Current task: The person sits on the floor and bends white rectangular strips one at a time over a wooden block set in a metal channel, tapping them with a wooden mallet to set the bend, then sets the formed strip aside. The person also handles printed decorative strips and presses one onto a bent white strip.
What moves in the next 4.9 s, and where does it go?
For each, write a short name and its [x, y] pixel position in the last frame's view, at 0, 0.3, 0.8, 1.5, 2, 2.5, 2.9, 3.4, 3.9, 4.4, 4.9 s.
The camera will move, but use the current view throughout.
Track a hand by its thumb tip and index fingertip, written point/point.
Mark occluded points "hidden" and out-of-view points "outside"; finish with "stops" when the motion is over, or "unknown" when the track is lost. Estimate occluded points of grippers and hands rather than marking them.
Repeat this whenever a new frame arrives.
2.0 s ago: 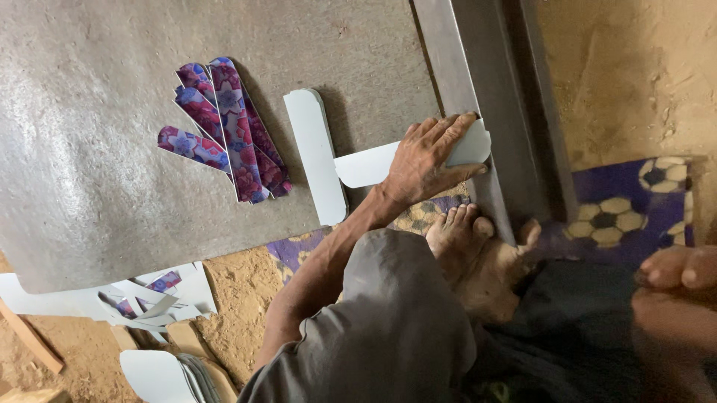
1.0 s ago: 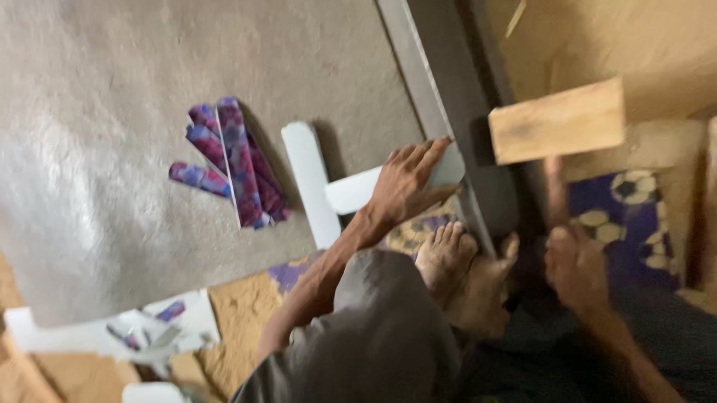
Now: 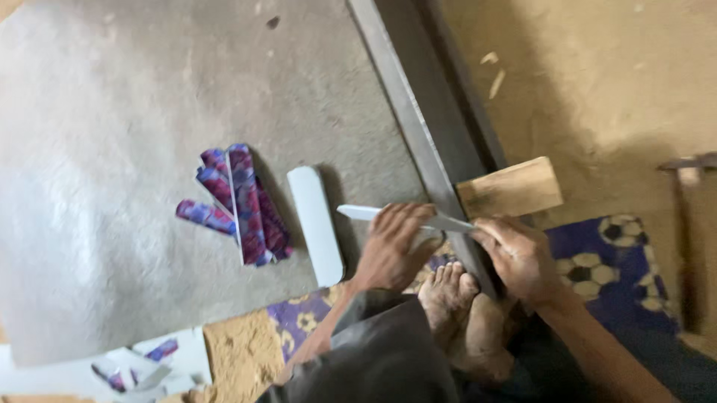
white strip with rounded corners: [408, 218] [403, 239] [389, 206] [390, 208] [392, 207] [427, 195] [439, 218] [409, 172] [401, 131] [402, 121] [407, 128]
wooden mallet: [511, 190] [511, 190] [516, 195] [572, 216] [639, 242] [503, 184] [503, 184] [503, 184] [511, 180] [554, 152] [562, 125]
left hand: [423, 243]/[412, 215] [445, 217]/[452, 203] [430, 184]/[434, 166] [431, 184]/[434, 166] [432, 184]/[434, 168] [401, 146]/[401, 158] [402, 165]/[401, 173] [421, 225]/[422, 210] [425, 193]/[419, 178] [425, 174]/[416, 156] [428, 175]/[420, 159]
right hand: [481, 233]/[478, 221] [485, 237]/[490, 213] [535, 315]/[535, 307] [655, 279]/[620, 281] [616, 250]/[579, 268] [516, 263]/[533, 240] [462, 241]/[468, 225] [501, 223]/[506, 205] [529, 292]/[534, 292] [566, 260]/[555, 271] [587, 245]/[569, 260]

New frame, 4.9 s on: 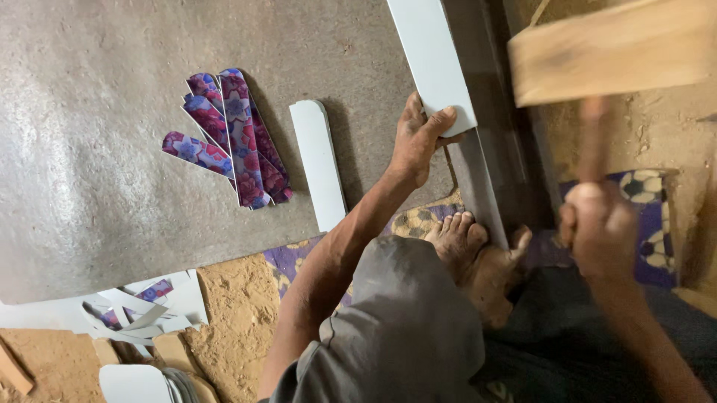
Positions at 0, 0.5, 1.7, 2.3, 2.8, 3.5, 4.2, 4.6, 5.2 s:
white strip with rounded corners: [431, 50] [432, 49] [463, 157] [466, 155] [467, 156] [469, 156] [468, 156] stops
wooden mallet: [607, 56] [669, 70] [551, 127] [552, 53] [666, 215] [679, 174] [692, 133] [613, 98] [687, 301]
left hand: [451, 107]/[440, 91] [451, 109]/[442, 90] [470, 209]/[464, 198] [445, 86]/[445, 91] [447, 86]/[445, 90] [450, 86]/[449, 91] [450, 86]/[450, 93] [470, 142]/[445, 96] [467, 151]/[444, 105]
right hand: [610, 191]/[586, 206] [600, 191]/[569, 206] [563, 238]/[568, 255] [568, 169]/[547, 192] [676, 204]/[635, 184] outside/[683, 238] [627, 158]/[583, 174] [586, 217]/[577, 233] [680, 280]/[651, 266]

